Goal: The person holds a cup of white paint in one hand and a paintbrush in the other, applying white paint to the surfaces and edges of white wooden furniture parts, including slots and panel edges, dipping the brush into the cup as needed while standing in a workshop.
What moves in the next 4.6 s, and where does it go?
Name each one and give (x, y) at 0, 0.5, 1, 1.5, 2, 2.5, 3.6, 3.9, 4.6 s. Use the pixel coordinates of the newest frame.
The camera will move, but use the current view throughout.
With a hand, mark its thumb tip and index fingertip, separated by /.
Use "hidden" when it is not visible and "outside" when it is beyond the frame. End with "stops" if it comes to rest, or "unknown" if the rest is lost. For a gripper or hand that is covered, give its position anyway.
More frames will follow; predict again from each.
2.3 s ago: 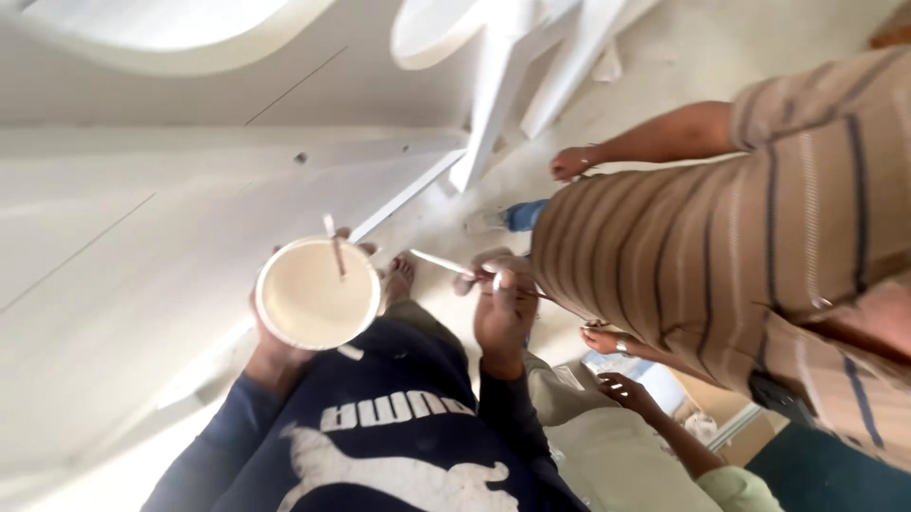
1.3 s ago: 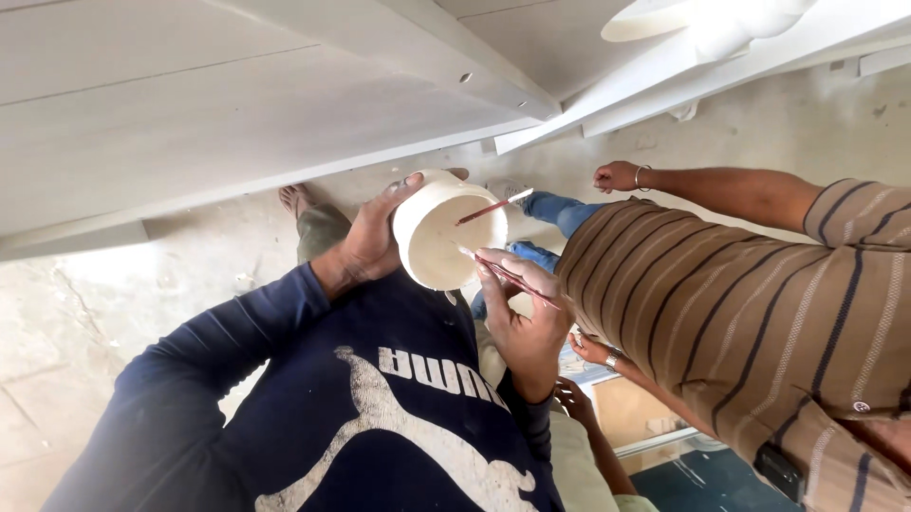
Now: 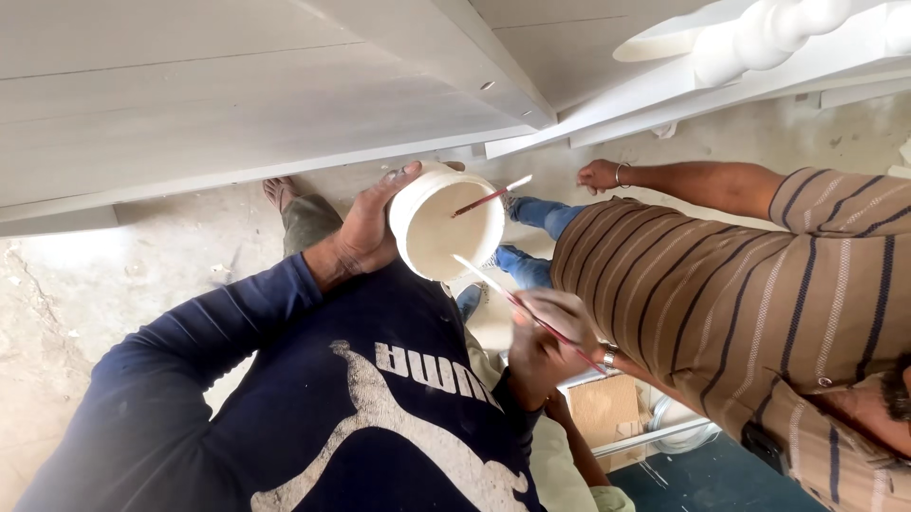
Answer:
white paint cup: (447, 223) (446, 220) (449, 218) (448, 218) (419, 219) (409, 220) stops
thin red-handled paintbrush: (524, 309) (520, 284) (531, 275) (531, 286) (578, 223) (559, 198) (549, 192) (555, 192) (559, 189)
thin red-handled paintbrush: (491, 196) (488, 193) (493, 192) (492, 194) (464, 194) (454, 194) (448, 199) (449, 200) (448, 192)
left hand: (412, 164)/(456, 169) (412, 161)/(456, 169) (418, 156)/(461, 170) (419, 156)/(453, 172) (386, 158)/(423, 172) (376, 156)/(424, 169) stops
right hand: (512, 304)/(529, 296) (522, 278)/(524, 283) (554, 275)/(533, 278) (537, 296)/(542, 281) (578, 234)/(582, 222) (551, 197)/(562, 191) (542, 188)/(557, 189) (549, 188)/(561, 187) (555, 187)/(562, 183)

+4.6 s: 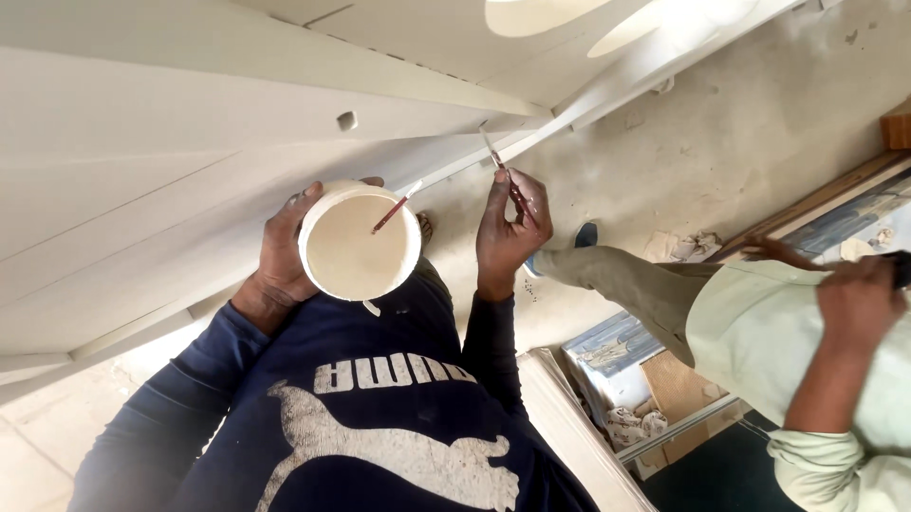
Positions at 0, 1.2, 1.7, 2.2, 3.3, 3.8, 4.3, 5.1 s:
white paint cup: (359, 242) (352, 244) (351, 245) (345, 249) (332, 249) (333, 246) stops
thin red-handled paintbrush: (508, 178) (497, 155) (482, 146) (476, 160) (477, 167) (476, 167) (475, 167) (487, 172)
thin red-handled paintbrush: (396, 208) (380, 203) (375, 203) (370, 206) (357, 204) (358, 202) stops
left hand: (310, 188)/(374, 191) (306, 191)/(367, 185) (293, 197)/(370, 185) (285, 205)/(360, 192) (270, 206)/(325, 199) (273, 203)/(326, 197) (277, 205)/(327, 199) (281, 196)/(328, 194)
right hand: (504, 177)/(510, 172) (499, 157)/(495, 150) (488, 154)/(486, 145) (469, 161)/(475, 153) (468, 167)/(482, 162) (465, 164)/(477, 157) (464, 165)/(477, 160) (478, 170)/(491, 164)

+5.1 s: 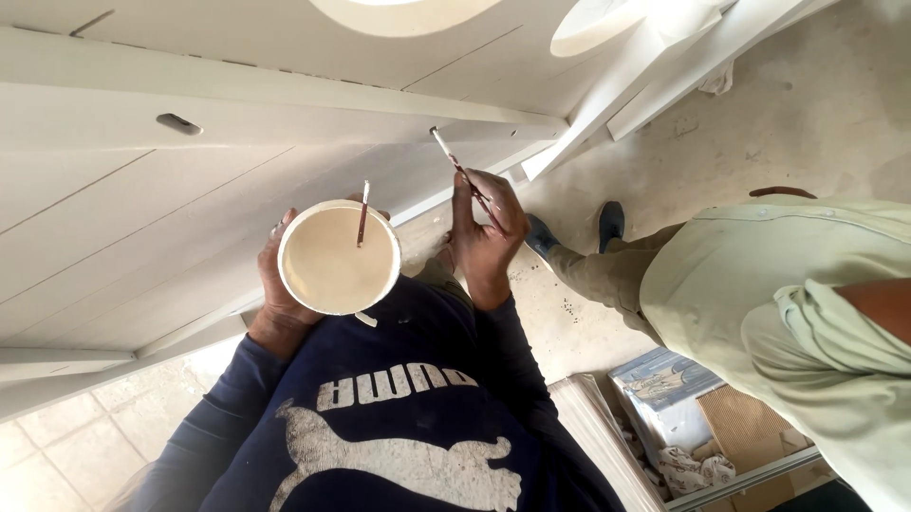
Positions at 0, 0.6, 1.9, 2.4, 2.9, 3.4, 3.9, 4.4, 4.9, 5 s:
white paint cup: (339, 257) (389, 236) (377, 238) stops
thin red-handled paintbrush: (467, 179) (483, 268) (520, 193) (502, 175) (503, 178) (502, 178) (495, 179) (490, 180) stops
thin red-handled paintbrush: (363, 215) (419, 197) (405, 197) stops
left hand: (283, 216)/(328, 212) (339, 188)/(398, 185) (325, 190)/(384, 191) stops
right hand: (459, 178)/(468, 170) (476, 267)/(489, 258) (532, 197)/(525, 192) (500, 178)/(505, 172) (495, 175)/(502, 170) (496, 176)/(503, 171) (489, 178)/(498, 173) (485, 179)/(493, 174) stops

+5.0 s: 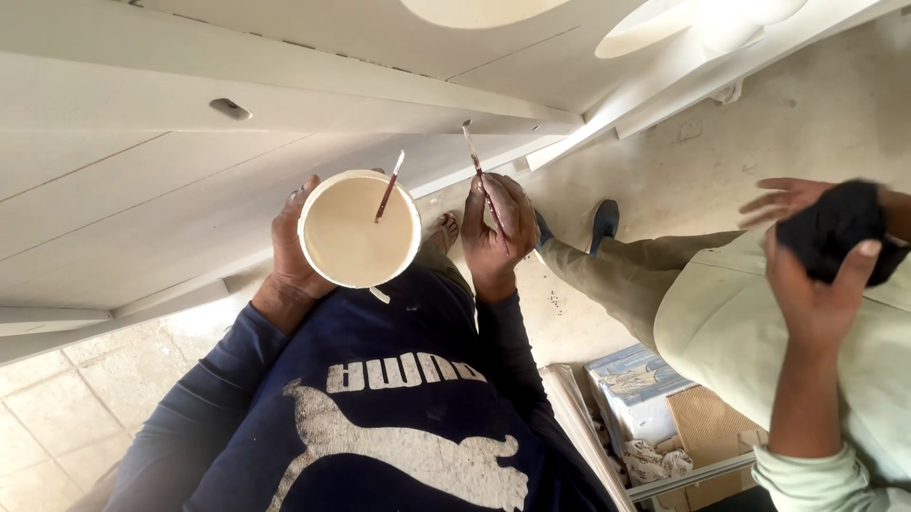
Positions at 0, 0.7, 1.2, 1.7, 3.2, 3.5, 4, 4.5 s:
white paint cup: (359, 229) (359, 229) (354, 228) (330, 236) (318, 234) (321, 231) stops
thin red-handled paintbrush: (484, 182) (487, 183) (493, 183) (508, 184) (446, 138) (450, 134) (434, 132) (439, 132)
thin red-handled paintbrush: (390, 186) (389, 186) (381, 187) (354, 195) (336, 196) (338, 193) stops
left hand: (307, 177)/(367, 178) (307, 178)/(363, 178) (301, 181)/(360, 177) (290, 178)/(368, 178) (280, 176)/(363, 173) (282, 175)/(362, 172) (285, 171)/(364, 165) (291, 172)/(367, 166)
right hand: (479, 178)/(487, 175) (481, 179)/(490, 179) (488, 183)/(498, 179) (505, 187)/(507, 181) (446, 146)/(445, 134) (449, 140)/(449, 127) (433, 149)/(441, 132) (435, 150)/(444, 133)

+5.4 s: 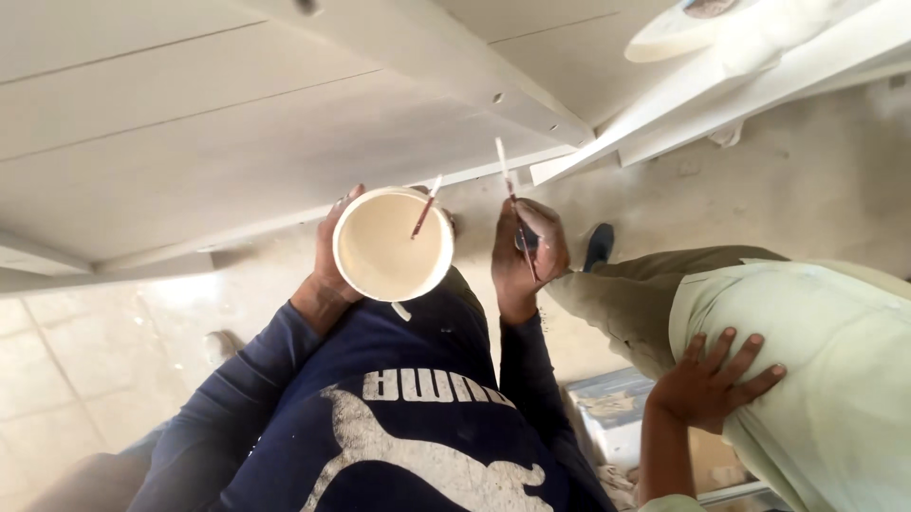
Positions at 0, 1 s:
white paint cup: (393, 243) (438, 228)
thin red-handled paintbrush: (517, 209) (545, 283)
thin red-handled paintbrush: (426, 208) (475, 198)
left hand: (351, 189)/(410, 196) (395, 174)/(451, 186)
right hand: (507, 203)/(522, 205) (539, 288)/(543, 269)

